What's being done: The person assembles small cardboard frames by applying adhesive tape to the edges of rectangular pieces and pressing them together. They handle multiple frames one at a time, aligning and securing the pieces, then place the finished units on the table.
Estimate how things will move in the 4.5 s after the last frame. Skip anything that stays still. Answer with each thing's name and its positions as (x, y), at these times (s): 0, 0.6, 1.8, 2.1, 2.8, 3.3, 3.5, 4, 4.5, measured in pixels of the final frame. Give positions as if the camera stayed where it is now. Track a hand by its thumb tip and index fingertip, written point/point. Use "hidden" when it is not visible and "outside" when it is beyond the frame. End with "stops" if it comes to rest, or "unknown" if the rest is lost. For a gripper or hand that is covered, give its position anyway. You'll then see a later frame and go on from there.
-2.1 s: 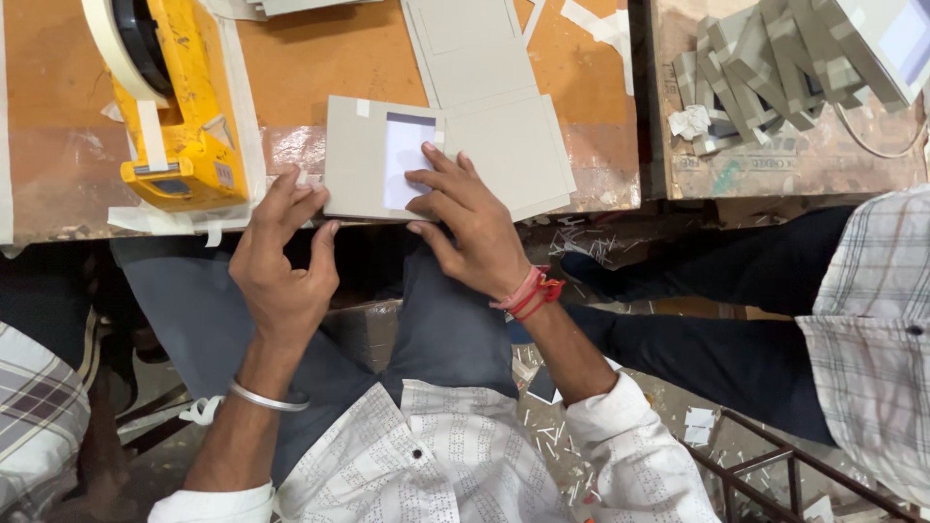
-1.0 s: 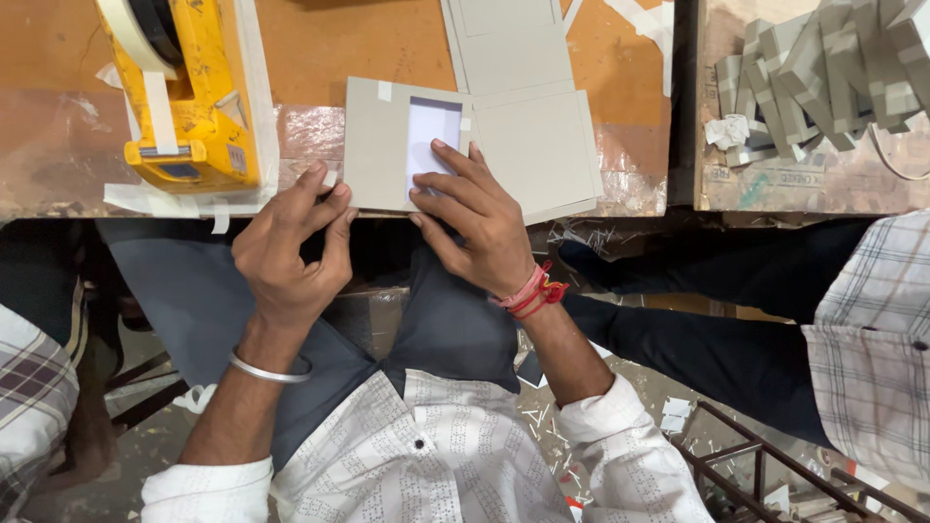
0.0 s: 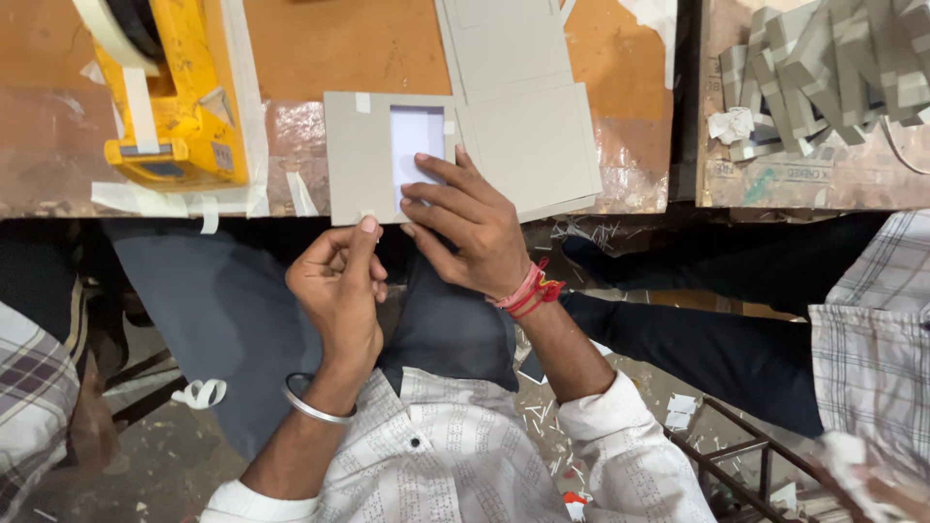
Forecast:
taped grey cardboard box with window: (389, 158) (394, 154) (385, 291) (385, 297) (881, 104) outside stops
grey and white cardboard box blank with window: (520, 93) (520, 93) (520, 93) (520, 93) (520, 93) (520, 93) (520, 93) (520, 93) (553, 95)
small piece of masking tape: (368, 215) (368, 208) (347, 325) hidden hidden hidden hidden hidden hidden
left hand: (370, 223)/(376, 237) (377, 213)/(330, 251) (379, 361)/(338, 308) (375, 334)/(346, 316) (395, 296)/(384, 297) (389, 285)/(381, 285) (390, 288)/(383, 288) (391, 293)/(381, 296) (399, 295)/(387, 298)
right hand: (412, 225)/(404, 206) (412, 217)/(408, 203) (398, 331)/(399, 301) (404, 348)/(406, 310) (863, 206)/(918, 193) outside (878, 108)/(912, 76) (462, 85)/(474, 30) (533, 149)/(632, 40)

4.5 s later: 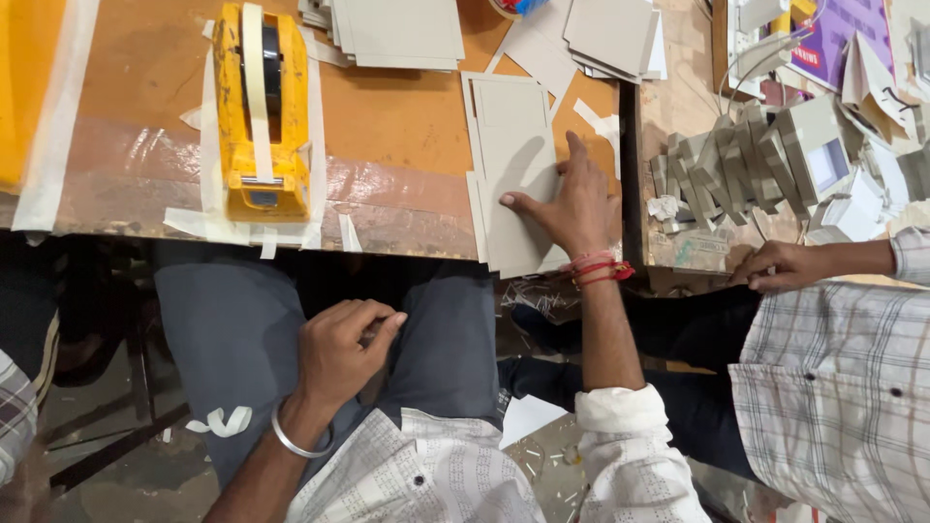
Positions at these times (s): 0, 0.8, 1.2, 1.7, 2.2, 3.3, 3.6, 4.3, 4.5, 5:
grey and white cardboard box blank with window: (516, 174) (504, 181) (440, 272) (426, 323) (396, 314) (376, 208) (376, 212) (444, 275) (441, 299) (416, 255)
left hand: (399, 321)/(387, 324) (405, 299)/(388, 276) (415, 260)/(358, 192) (420, 292)/(410, 280) (397, 286)/(362, 244) (357, 288)/(384, 277) (354, 290)/(378, 280) (356, 284)/(319, 262) (356, 288)/(339, 260) (356, 277)/(323, 244)
right hand: (504, 211)/(575, 141) (535, 238)/(586, 150) (493, 326)/(504, 220) (466, 323)/(464, 271) (475, 344)/(469, 318) (463, 286)/(446, 275) (453, 289)/(443, 277) (564, 246)/(552, 224) (567, 241)/(548, 218) (549, 235)/(493, 198)

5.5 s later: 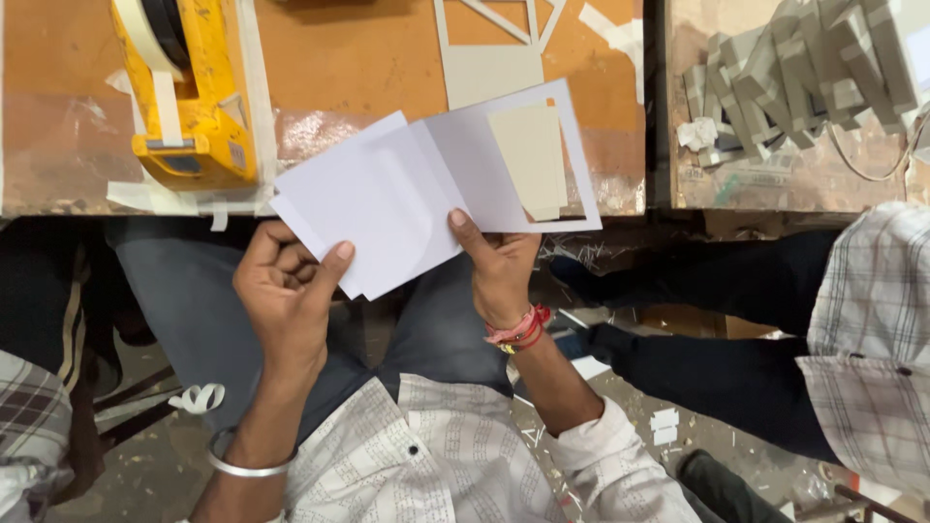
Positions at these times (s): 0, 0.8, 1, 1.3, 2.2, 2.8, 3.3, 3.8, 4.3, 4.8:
grey and white cardboard box blank with window: (433, 192) (415, 298) (422, 283) (408, 258) (400, 285) (374, 242) (367, 170) (409, 148) (370, 158) (417, 131)
left hand: (345, 247)/(320, 234) (360, 265)/(358, 249) (355, 253)/(345, 215) (347, 238)/(323, 197) (361, 262)/(339, 238) (350, 232)/(322, 200) (372, 216)/(346, 182) (407, 217)/(369, 158) (348, 218)/(297, 165) (393, 191)/(397, 190)
right hand: (455, 219)/(470, 190) (430, 280)/(430, 245) (429, 253)/(438, 228) (448, 206)/(462, 167) (418, 249)/(425, 208) (454, 229)/(465, 122) (399, 314)/(465, 184) (366, 286)/(422, 186) (417, 254)/(408, 209) (367, 281)/(386, 180)

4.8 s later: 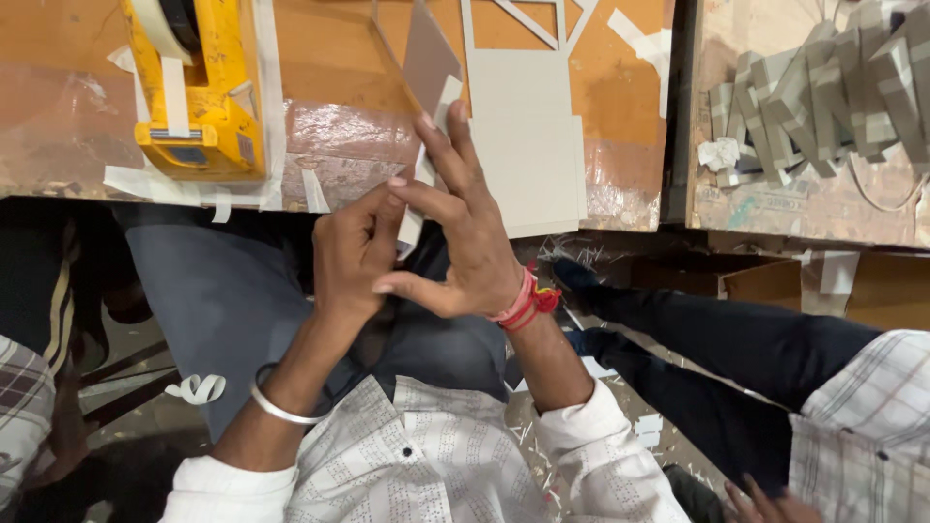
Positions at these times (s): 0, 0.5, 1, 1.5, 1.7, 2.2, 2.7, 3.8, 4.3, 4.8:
small piece of masking tape: hidden hidden hidden hidden hidden hidden hidden hidden (14, 88) (306, 222)
left hand: (402, 190)/(405, 188) (406, 247)/(400, 230) (408, 242)/(399, 231) (418, 244)/(405, 235) (418, 248)/(407, 236) (420, 249)/(410, 237) (395, 252)/(381, 226) (129, 168)/(114, 166) (173, 144)/(63, 107) (380, 259)/(311, 227)
right hand: (373, 282)/(400, 181) (392, 241)/(398, 172) (394, 243)/(415, 191) (400, 234)/(421, 190) (401, 236)/(418, 192) (402, 236)/(418, 195) (399, 237)/(419, 197) (401, 225)/(435, 187) (400, 232)/(432, 191) (394, 240)/(425, 188)

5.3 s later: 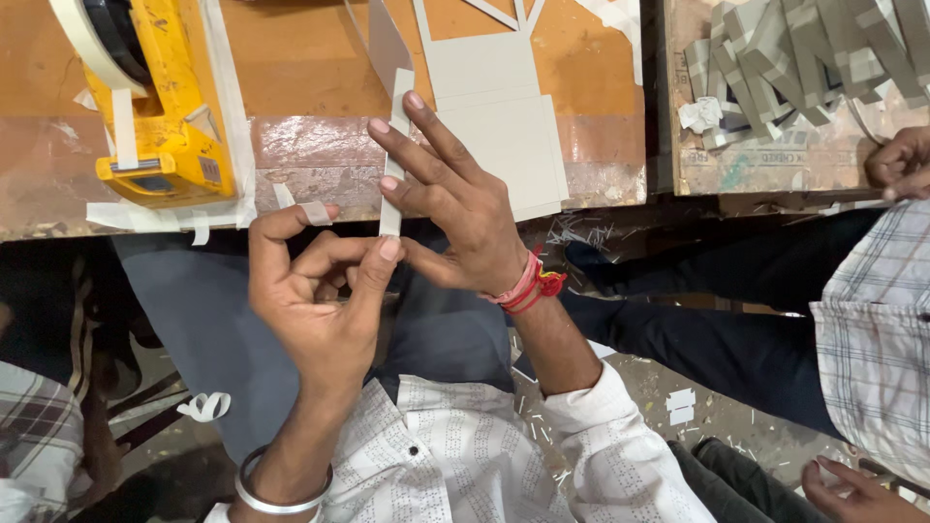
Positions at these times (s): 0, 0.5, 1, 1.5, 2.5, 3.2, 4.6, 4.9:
grey and white cardboard box blank with window: (395, 119) (395, 121) (395, 116) (398, 105) (382, 110) (382, 106) (373, 105) (370, 106)
small piece of masking tape: (315, 212) (326, 186) (303, 141) (309, 191) (276, 191) (278, 204) (245, 194) (297, 218)
left hand: (387, 240)/(328, 220) (390, 229)/(335, 192) (406, 239)/(317, 148) (410, 213)/(300, 171) (349, 224)/(284, 193) (366, 215)/(271, 167) (361, 206)/(251, 159) (356, 208)/(271, 173)
right hand: (377, 232)/(388, 187) (381, 227)/(387, 191) (387, 221)/(396, 185) (394, 220)/(400, 142) (365, 238)/(366, 194) (377, 225)/(382, 212) stops

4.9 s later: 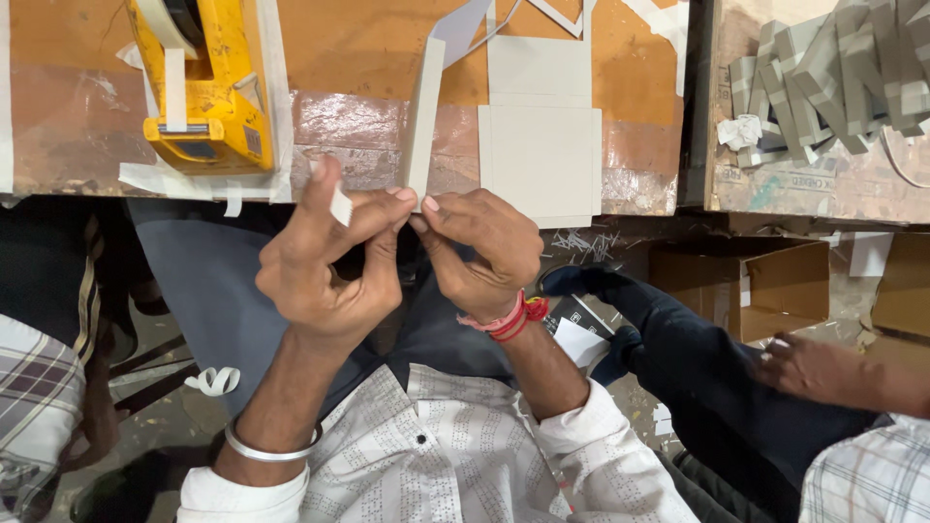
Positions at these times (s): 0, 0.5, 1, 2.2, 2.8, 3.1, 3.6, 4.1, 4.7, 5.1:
grey and white cardboard box blank with window: (426, 94) (425, 94) (425, 93) (419, 93) (422, 97) (430, 97) (396, 135) (420, 92) (500, 241) (483, 245)
small piece of masking tape: (341, 205) (331, 202) (345, 185) (399, 204) hidden hidden hidden hidden hidden hidden
left hand: (397, 198)/(327, 156) (400, 199)/(324, 160) (407, 213)/(343, 166) (396, 215)/(403, 231) (393, 209)/(358, 247) (385, 228)/(363, 213) (404, 248)/(390, 218) (342, 211)/(316, 181) (390, 299)/(379, 278) (409, 279)/(383, 261)
right hand: (414, 213)/(428, 205) (411, 211)/(419, 183) (412, 212)/(416, 182) (408, 219)/(414, 178) (393, 221)/(415, 203) (404, 216)/(426, 201) (415, 227)/(442, 197) (443, 248)/(468, 231) (560, 257)/(533, 215) (525, 226)/(536, 196)

